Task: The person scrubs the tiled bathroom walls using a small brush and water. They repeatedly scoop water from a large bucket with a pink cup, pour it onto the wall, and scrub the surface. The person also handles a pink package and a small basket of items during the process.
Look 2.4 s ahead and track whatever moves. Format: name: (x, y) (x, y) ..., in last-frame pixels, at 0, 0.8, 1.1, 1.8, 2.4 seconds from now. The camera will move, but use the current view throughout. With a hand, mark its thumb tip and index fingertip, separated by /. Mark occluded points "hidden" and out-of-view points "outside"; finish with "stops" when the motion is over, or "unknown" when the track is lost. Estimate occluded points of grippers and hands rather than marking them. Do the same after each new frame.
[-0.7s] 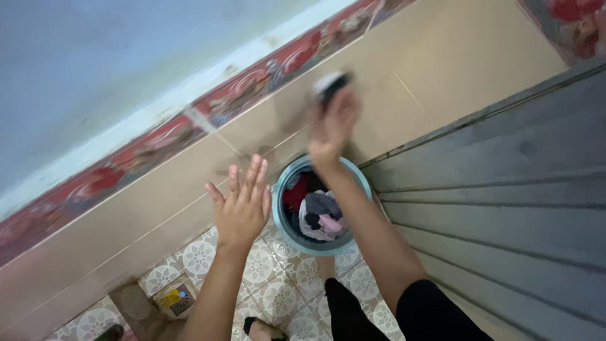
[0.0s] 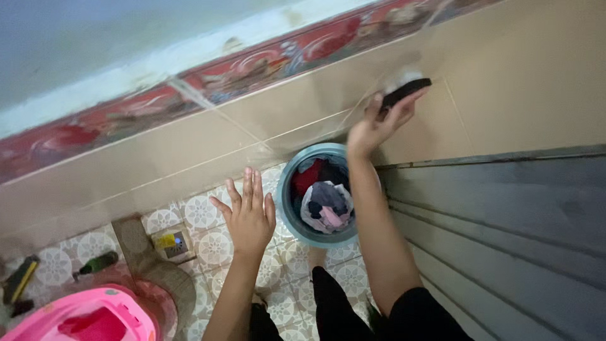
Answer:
black scrub brush with white bristles: (404, 90) (314, 116) (329, 120) (295, 148) (322, 144)
left hand: (268, 198)/(255, 175) (272, 200)/(255, 180) (276, 205)/(259, 184) stops
right hand: (371, 104)/(413, 101) (313, 119)/(337, 114) (326, 115)/(347, 112) (294, 153)/(316, 145) (322, 136)/(337, 131)

